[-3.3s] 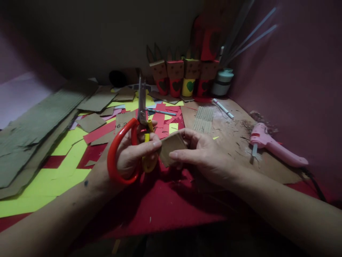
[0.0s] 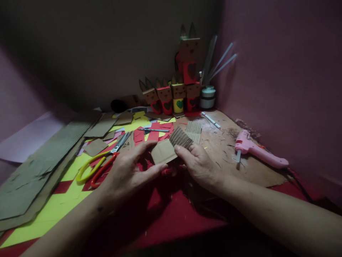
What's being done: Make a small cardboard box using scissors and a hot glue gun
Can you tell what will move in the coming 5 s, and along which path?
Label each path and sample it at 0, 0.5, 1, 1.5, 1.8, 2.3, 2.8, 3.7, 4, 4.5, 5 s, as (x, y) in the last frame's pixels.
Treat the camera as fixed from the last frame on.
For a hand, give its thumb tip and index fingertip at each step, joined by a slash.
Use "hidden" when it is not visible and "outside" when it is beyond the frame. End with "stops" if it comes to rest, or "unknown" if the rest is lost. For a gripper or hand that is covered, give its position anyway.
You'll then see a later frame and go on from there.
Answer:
folded cardboard strip with printed characters: (171, 147) (164, 152) (159, 144) (151, 151) (151, 152) (161, 153) (161, 151) (152, 157) (149, 153) (149, 157) (150, 160)
flat corrugated cardboard strip: (193, 132) (193, 132) (191, 139) (191, 133) (181, 135) (172, 148) hidden hidden hidden hidden hidden
left hand: (166, 164)/(160, 145) (156, 154)/(157, 155) (162, 137)/(162, 143) (154, 139)/(156, 140) (152, 139)/(155, 134) (165, 141)/(163, 142) (160, 139)/(152, 144) (150, 135)/(144, 128) (146, 133)/(140, 127) (145, 133)/(142, 133) (145, 133)/(141, 133)
right hand: (170, 148)/(163, 151) (170, 152)/(170, 157) (196, 133)/(198, 124) (191, 126)/(195, 106) (177, 122)/(176, 116) (165, 135)/(153, 136) (156, 155)/(153, 134) (142, 169)/(150, 134) (152, 160)/(161, 146) (151, 167)/(161, 149) (148, 171)/(146, 149)

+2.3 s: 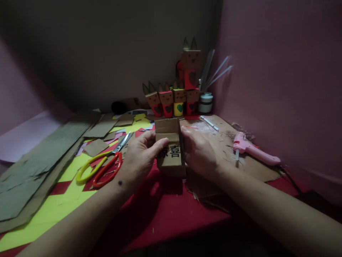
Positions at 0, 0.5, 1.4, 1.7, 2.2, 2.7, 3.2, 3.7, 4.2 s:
folded cardboard strip with printed characters: (169, 150) (169, 148) (162, 153) (158, 150) (157, 154) (159, 156) (160, 155) (163, 150) (167, 142)
flat corrugated cardboard strip: (181, 145) hidden hidden hidden hidden hidden hidden hidden (173, 139)
left hand: (173, 138)/(170, 141) (167, 137)/(158, 142) (160, 132)/(154, 127) (155, 131)/(149, 125) (153, 131)/(150, 131) (154, 131)/(150, 131) (158, 133)/(154, 130) (161, 135)/(162, 134) (160, 133)/(159, 134)
right hand: (174, 132)/(161, 134) (165, 151)/(162, 132) (156, 162)/(159, 132) (161, 156)/(168, 144) (160, 163)/(169, 147) (157, 167)/(155, 146) (160, 168)/(158, 142) (161, 153)/(155, 136) (168, 134)/(160, 136)

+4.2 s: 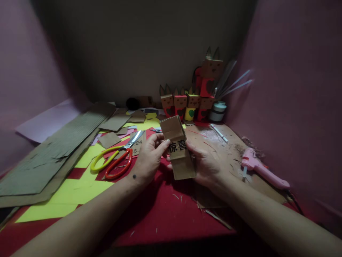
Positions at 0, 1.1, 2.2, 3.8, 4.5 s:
folded cardboard strip with printed characters: (178, 148) (156, 138) (158, 194) (177, 192) (177, 192)
flat corrugated cardboard strip: (185, 146) (187, 146) (202, 161) stops
pink hot glue gun: (261, 168) (261, 168) (261, 168) (240, 157) (234, 158)
left hand: (174, 139)/(172, 138) (158, 128)/(158, 122) (183, 167)/(185, 173) (189, 168)/(203, 163) (185, 167)/(201, 162)
right hand: (181, 141)/(172, 140) (193, 141)/(183, 140) (232, 158)/(220, 145) (234, 165)/(227, 151) (228, 163)/(225, 151)

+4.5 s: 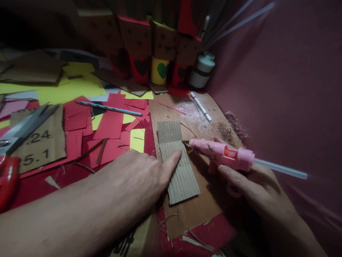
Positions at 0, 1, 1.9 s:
pink hot glue gun: (226, 157) (228, 161) (231, 172)
right hand: (216, 166)/(211, 143) (218, 171)/(215, 155) (220, 184)/(214, 158)

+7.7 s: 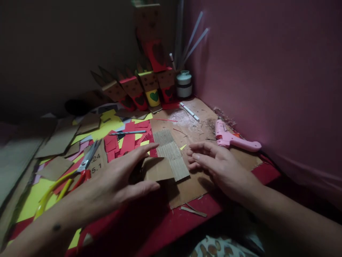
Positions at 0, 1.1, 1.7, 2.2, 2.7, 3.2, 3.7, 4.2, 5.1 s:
folded cardboard strip with printed characters: (147, 171) (148, 166) (138, 153) (159, 168) (169, 168) (171, 171) stops
flat corrugated cardboard strip: (171, 154) (168, 154) (174, 176) (175, 172) (176, 175) stops
left hand: (160, 180)/(159, 147) (162, 165)/(161, 150) (153, 156)/(149, 139) (169, 176)/(164, 161) (174, 169)/(171, 169) (176, 172)/(175, 176) (177, 173)/(176, 175) (173, 172)/(176, 176) (174, 165)/(176, 173)
right hand: (186, 153)/(187, 149) (183, 172)/(179, 144) (187, 187)/(187, 163) (204, 183)/(192, 183) (193, 200)/(181, 202) (191, 199)/(181, 203) (191, 200)/(180, 203) (191, 200)/(182, 204) (190, 200)/(185, 203)

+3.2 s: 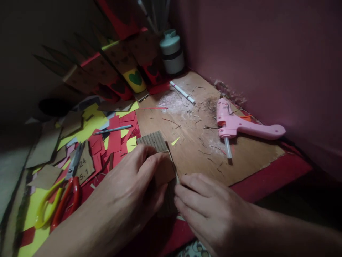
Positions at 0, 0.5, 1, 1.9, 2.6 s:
left hand: (164, 180)/(163, 184) (165, 181)/(165, 183) (160, 180)/(165, 185) (160, 171)/(164, 181) (164, 172)/(169, 178)
right hand: (184, 212)/(173, 215) (185, 214)/(172, 216) (184, 214)/(175, 216) (183, 214)/(179, 214) (184, 215)/(181, 217)

